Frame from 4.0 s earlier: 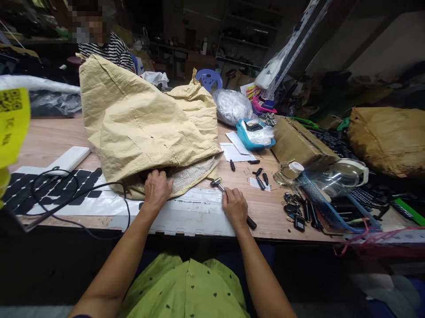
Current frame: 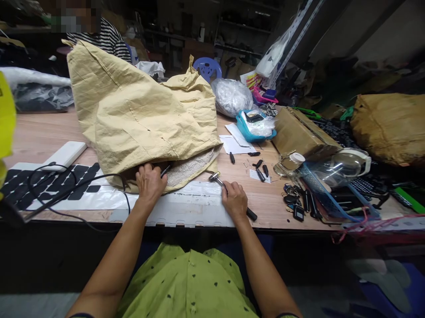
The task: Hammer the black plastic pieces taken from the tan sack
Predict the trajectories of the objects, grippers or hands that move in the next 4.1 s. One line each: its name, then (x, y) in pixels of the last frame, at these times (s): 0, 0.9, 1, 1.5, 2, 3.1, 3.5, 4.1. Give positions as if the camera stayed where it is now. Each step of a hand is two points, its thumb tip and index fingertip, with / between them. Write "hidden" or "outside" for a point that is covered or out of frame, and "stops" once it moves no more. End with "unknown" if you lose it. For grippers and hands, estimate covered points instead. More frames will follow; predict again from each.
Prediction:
small hammer with black handle: (231, 195) (231, 195) (231, 194) (231, 195) (219, 206) (236, 199) stops
black plastic piece: (164, 171) (196, 200) (196, 200) (196, 201) (197, 201) (197, 201) (206, 249) hidden
left hand: (164, 174)/(161, 174) (193, 202)/(194, 199) (193, 202)/(194, 199) (193, 202)/(194, 199) (195, 203)/(197, 199) (197, 201)/(197, 198) (206, 252)/(207, 250) (185, 201)/(185, 201)
right hand: (225, 187)/(221, 183) (225, 188)/(222, 182) (225, 188)/(222, 183) (224, 188)/(221, 183) (215, 202)/(208, 194) (230, 189)/(225, 184) stops

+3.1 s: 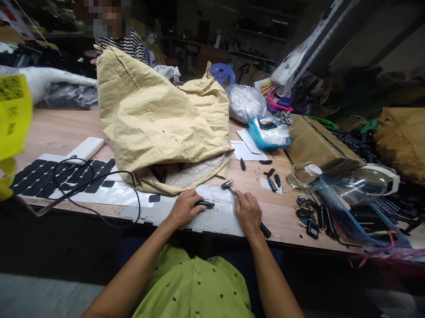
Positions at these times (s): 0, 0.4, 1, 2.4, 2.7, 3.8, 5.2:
small hammer with black handle: (244, 206) (244, 205) (244, 206) (223, 216) (225, 217) (240, 204) (241, 204)
black plastic piece: (205, 204) (211, 255) hidden hidden hidden hidden hidden
left hand: (204, 204)/(204, 202) (211, 258)/(211, 256) (193, 203)/(192, 203) (205, 206)/(204, 203) (205, 204)/(205, 201) (200, 242)/(199, 237) (202, 203)/(202, 199)
right hand: (238, 196)/(233, 190) (238, 196)/(234, 190) (238, 197)/(234, 191) (219, 214)/(210, 204) (221, 213)/(212, 204) (233, 195)/(229, 189) (235, 195)/(230, 189)

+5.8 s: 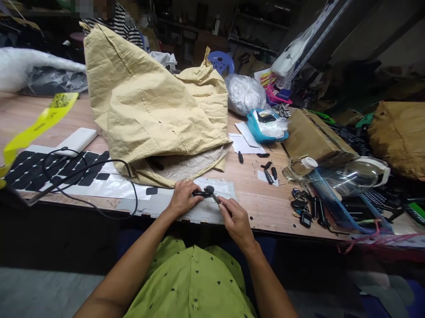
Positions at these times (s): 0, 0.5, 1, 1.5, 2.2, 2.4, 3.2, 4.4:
small hammer with black handle: (224, 208) (237, 198) (237, 197) (237, 197) (236, 198) (236, 198) (236, 198) (222, 207)
black plastic piece: (202, 193) (203, 195) (211, 245) hidden hidden hidden hidden hidden
left hand: (200, 197)/(200, 194) (201, 198)/(200, 194) (202, 239)/(210, 235) unknown
right hand: (220, 205)/(212, 199) (230, 191)/(226, 186) (231, 189)/(227, 184) (231, 189)/(227, 184) (230, 189)/(227, 184) (230, 189)/(227, 183) (229, 189)/(226, 184) (217, 203)/(209, 195)

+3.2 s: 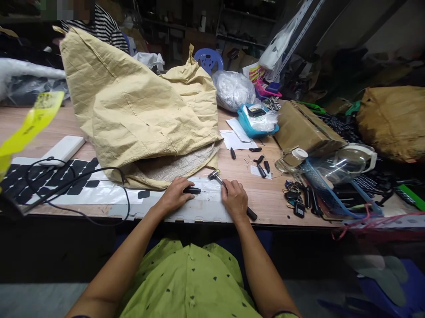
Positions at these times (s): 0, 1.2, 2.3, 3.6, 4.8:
small hammer with black handle: (231, 194) (216, 204) (232, 189) (231, 186) (219, 203)
black plastic piece: (191, 191) (193, 190) (195, 237) hidden hidden
left hand: (192, 194)/(195, 188) (195, 192)/(197, 191) (196, 241)/(198, 237) (155, 165)/(154, 160) (195, 195)/(195, 193)
right hand: (224, 186)/(221, 181) (211, 201)/(203, 194) (227, 183)/(225, 177) (226, 182)/(223, 177) (215, 200)/(204, 191)

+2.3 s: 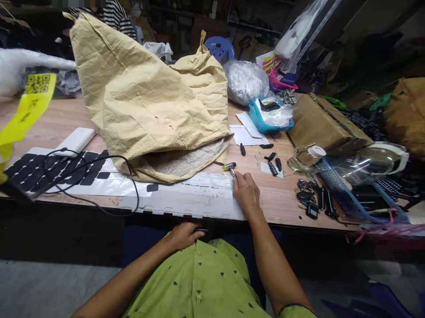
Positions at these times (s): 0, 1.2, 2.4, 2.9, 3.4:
small hammer with black handle: (240, 185) (239, 183) (227, 199) (225, 203) (241, 190)
left hand: (201, 234)/(204, 231) (163, 158)/(162, 154) (202, 190)/(203, 188) stops
right hand: (235, 179)/(233, 173) (234, 179)/(231, 172) (223, 196)/(212, 186) (226, 199)/(213, 189) (235, 183)/(227, 176)

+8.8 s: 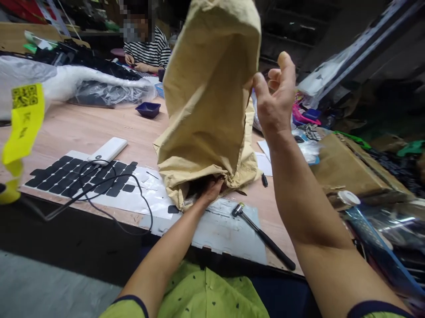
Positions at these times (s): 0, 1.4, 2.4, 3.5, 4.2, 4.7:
small hammer with black handle: (262, 235) (262, 235) (275, 248) (272, 251) (275, 239) (274, 238)
large tan sack: (209, 115) (197, 117) (197, 121) stops
black plastic piece: hidden hidden (217, 218) (219, 216) (199, 254) hidden
left hand: (224, 177)/(226, 187) (200, 155)/(201, 145) (216, 219)/(217, 215) (218, 219)/(219, 215) (203, 258)/(203, 257) (220, 258)/(222, 253)

